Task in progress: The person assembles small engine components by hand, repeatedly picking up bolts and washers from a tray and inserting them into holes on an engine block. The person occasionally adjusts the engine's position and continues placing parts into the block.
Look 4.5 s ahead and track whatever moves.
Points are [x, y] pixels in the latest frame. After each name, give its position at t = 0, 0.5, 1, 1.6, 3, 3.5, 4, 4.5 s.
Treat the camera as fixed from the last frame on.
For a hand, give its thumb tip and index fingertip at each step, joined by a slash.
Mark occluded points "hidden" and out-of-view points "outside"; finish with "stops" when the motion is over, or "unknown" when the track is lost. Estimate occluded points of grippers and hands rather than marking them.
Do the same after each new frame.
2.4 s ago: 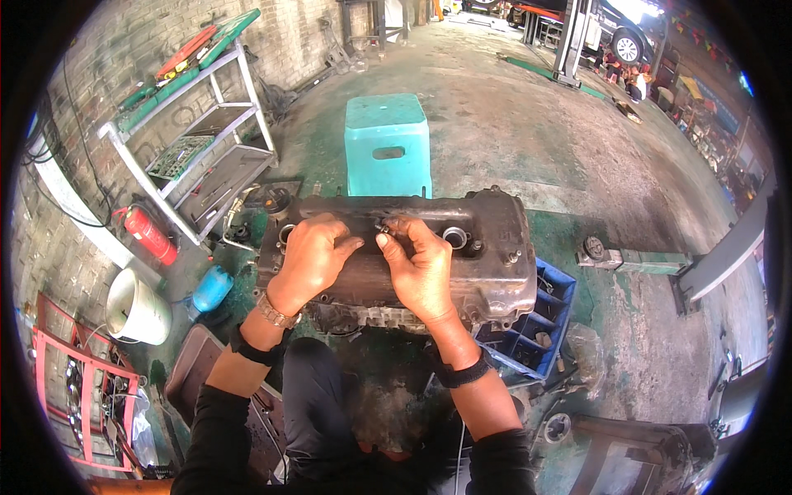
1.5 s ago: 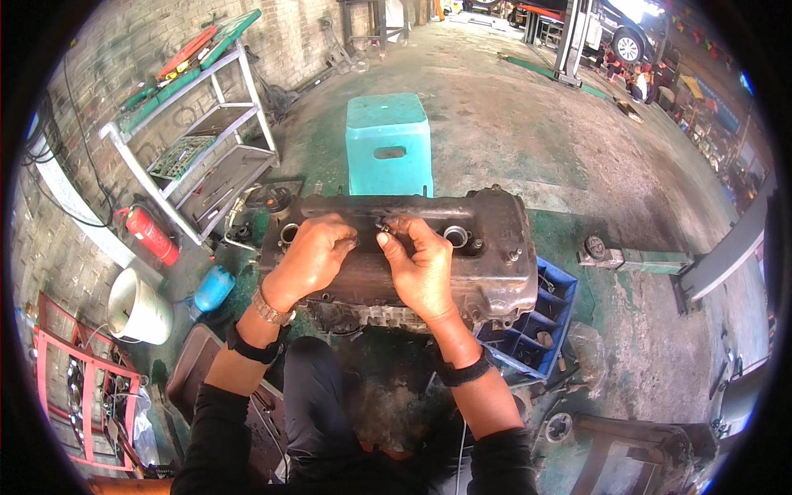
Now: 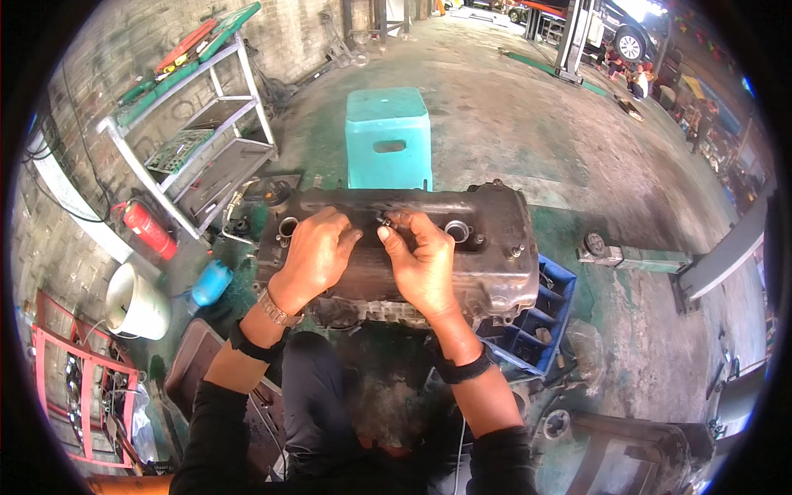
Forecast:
left hand: [353, 235]/[347, 229] [352, 236]/[348, 231] [351, 235]/[347, 231] [352, 233]/[344, 229] [366, 224]/[353, 219] [362, 228]/[354, 224] [361, 226]/[352, 223] [358, 222]/[349, 223]
right hand: [384, 228]/[392, 217] [384, 228]/[391, 216] [381, 231]/[389, 220] [378, 231]/[385, 218] [395, 371]/[399, 374] [399, 378]/[403, 383] [398, 386]/[404, 389] [401, 400]/[403, 405]

